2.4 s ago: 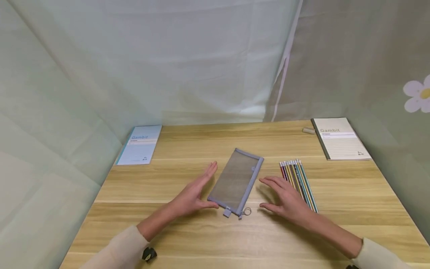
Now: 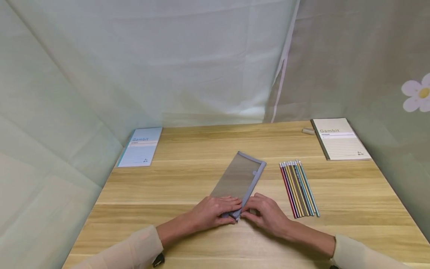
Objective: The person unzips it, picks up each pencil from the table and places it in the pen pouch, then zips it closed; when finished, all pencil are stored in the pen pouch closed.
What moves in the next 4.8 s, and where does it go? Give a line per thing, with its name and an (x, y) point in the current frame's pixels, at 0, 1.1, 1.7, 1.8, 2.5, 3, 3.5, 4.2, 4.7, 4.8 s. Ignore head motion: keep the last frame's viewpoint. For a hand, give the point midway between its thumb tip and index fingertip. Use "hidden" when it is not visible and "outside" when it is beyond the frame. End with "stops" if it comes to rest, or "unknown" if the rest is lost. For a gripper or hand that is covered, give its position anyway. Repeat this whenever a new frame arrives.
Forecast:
left hand: (232, 215) (230, 207) (229, 206) (229, 206) (228, 206) (228, 207) (229, 206) (228, 206) (225, 206) (224, 206)
right hand: (234, 215) (234, 209) (232, 209) (232, 209) (232, 208) (232, 208) (232, 207) (235, 206) (243, 199) (244, 199)

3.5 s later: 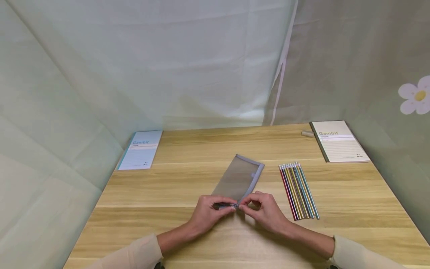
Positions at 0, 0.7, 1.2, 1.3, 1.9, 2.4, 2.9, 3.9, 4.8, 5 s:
gray mesh zipper pen pouch: (237, 184) (238, 184) (239, 185) (239, 185) (238, 186) (237, 186) (235, 187) (232, 188) stops
left hand: (229, 208) (228, 208) (225, 208) (224, 208) (222, 210) (222, 212) (221, 213) (223, 215) (228, 205) (232, 200)
right hand: (232, 209) (235, 208) (243, 201) (244, 201) (254, 186) (257, 176) (257, 167) (253, 170) stops

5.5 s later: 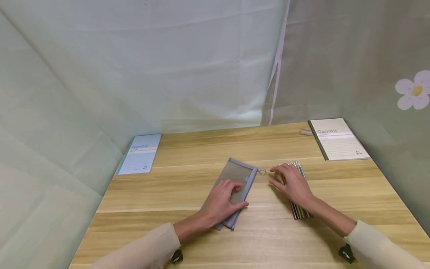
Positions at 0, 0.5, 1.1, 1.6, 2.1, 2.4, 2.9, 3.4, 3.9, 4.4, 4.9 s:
right hand: (264, 177) (272, 179) (281, 175) (294, 172) (299, 173) (299, 174) (299, 177) stops

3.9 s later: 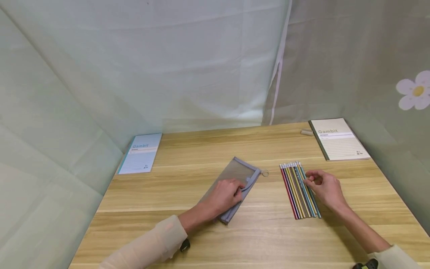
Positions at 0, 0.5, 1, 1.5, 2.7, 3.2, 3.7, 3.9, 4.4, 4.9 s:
teal pencil: (310, 189) (310, 189) (310, 189) (311, 189) (311, 187) (314, 186) (316, 183) (315, 180) (291, 190) (275, 199)
right hand: (299, 179) (298, 179) (299, 179) (300, 179) (301, 179) (301, 177) (304, 173) (303, 169) (278, 179) (260, 189)

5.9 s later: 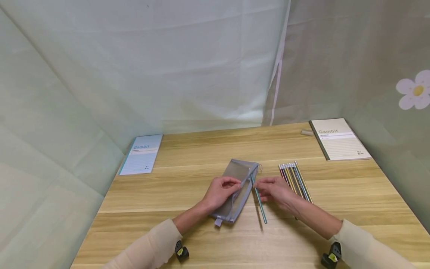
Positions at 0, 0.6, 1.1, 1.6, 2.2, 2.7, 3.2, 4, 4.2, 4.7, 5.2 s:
teal pencil: (258, 197) (254, 194) (252, 193) (245, 192) (243, 196) (244, 196) (243, 193) (243, 182) (242, 184) stops
right hand: (248, 186) (246, 182) (244, 180) (243, 181) (241, 187) (245, 204) (244, 212) (244, 202) (240, 202) (237, 206) (235, 206)

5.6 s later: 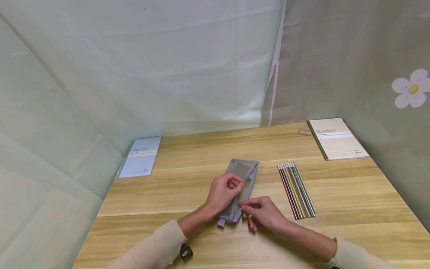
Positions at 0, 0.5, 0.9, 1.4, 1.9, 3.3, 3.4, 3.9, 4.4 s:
yellow pencil: (305, 188) (305, 188) (305, 188) (305, 188) (305, 188) (307, 182) (307, 182) (309, 179) (305, 175)
right hand: (233, 208) (241, 204) (266, 186) (288, 179) (296, 179) (301, 179) (301, 179) (302, 178) (296, 175)

